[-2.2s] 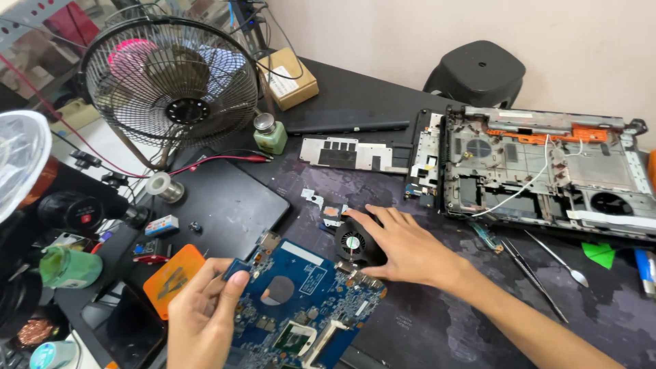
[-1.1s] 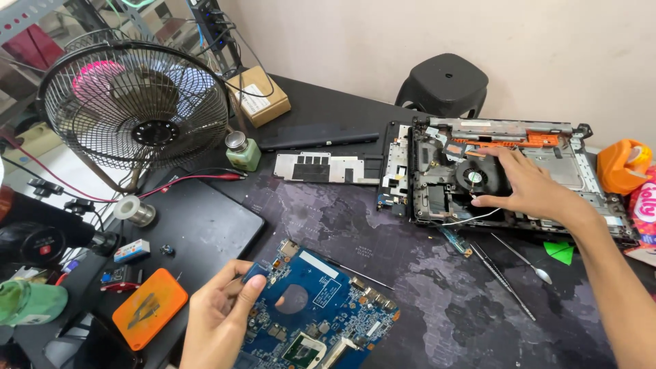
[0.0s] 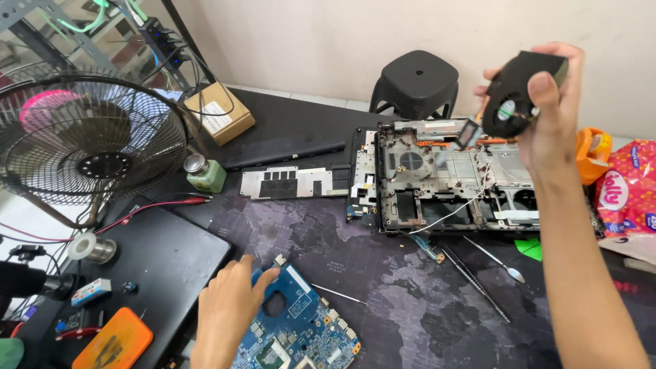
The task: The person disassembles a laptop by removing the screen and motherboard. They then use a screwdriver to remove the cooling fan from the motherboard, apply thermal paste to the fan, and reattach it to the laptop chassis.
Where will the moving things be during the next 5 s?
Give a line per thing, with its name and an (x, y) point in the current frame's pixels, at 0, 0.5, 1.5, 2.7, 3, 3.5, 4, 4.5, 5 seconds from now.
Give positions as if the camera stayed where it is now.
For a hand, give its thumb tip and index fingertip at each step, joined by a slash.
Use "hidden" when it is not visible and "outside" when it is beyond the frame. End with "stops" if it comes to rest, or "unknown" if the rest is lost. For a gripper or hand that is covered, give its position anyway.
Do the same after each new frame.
blue laptop motherboard: (287, 333) (274, 319) stops
black cooling fan with heatsink: (516, 100) (497, 94) (433, 148) (387, 137) (396, 153) (401, 162) (400, 167) stops
left hand: (276, 272)/(253, 265) (392, 181)/(377, 176) (419, 129)/(420, 132) (372, 141)/(373, 137) (382, 147)/(384, 148) (375, 154)/(376, 159) (381, 160)/(382, 163) (390, 164)/(387, 165) (391, 167)/(385, 167)
right hand: (536, 88)/(542, 56) (555, 69)/(482, 70) (444, 90)/(417, 117) (393, 172)/(388, 107) (406, 178)/(402, 120) (406, 191)/(406, 138) (407, 188)/(409, 145) (405, 197)/(402, 147) (397, 193)/(395, 149)

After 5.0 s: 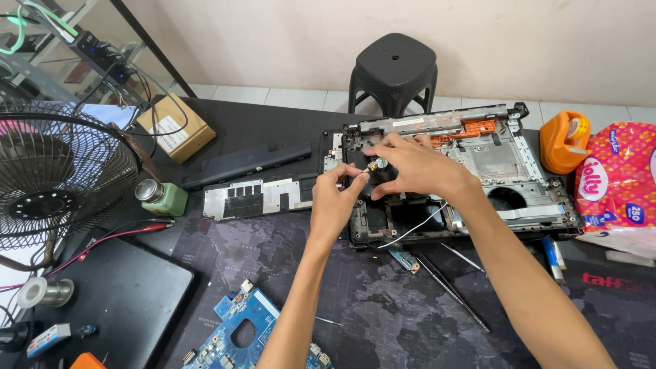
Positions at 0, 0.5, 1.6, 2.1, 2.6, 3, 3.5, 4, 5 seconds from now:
blue laptop motherboard: (251, 343) (251, 343) (251, 343) (251, 343) (251, 343) (251, 343) outside (279, 357) (281, 353)
left hand: (365, 174)/(359, 174) (362, 174)/(358, 173) (341, 182)/(347, 177) (327, 234)/(334, 229) (289, 309)/(297, 291) (287, 330)/(293, 311) outside outside outside
right hand: (373, 202)/(369, 152) (374, 202)/(372, 156) (394, 144)/(392, 137) (400, 144)/(407, 136) (375, 132)/(376, 128) (386, 132)/(372, 130) outside/(225, 355) outside/(213, 357) outside/(259, 342)

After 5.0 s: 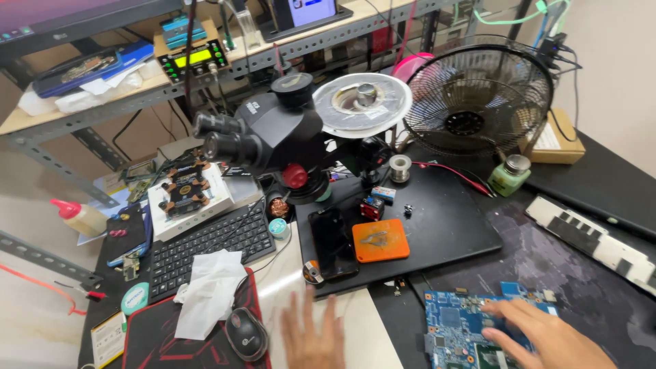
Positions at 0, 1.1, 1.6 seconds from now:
blue laptop motherboard: (487, 336) (502, 343) (498, 340)
left hand: (339, 320)/(330, 297) (438, 303)/(423, 266) (449, 313)/(440, 285)
right hand: (488, 337)/(486, 312) (610, 334)/(617, 304) (516, 317)/(524, 283)

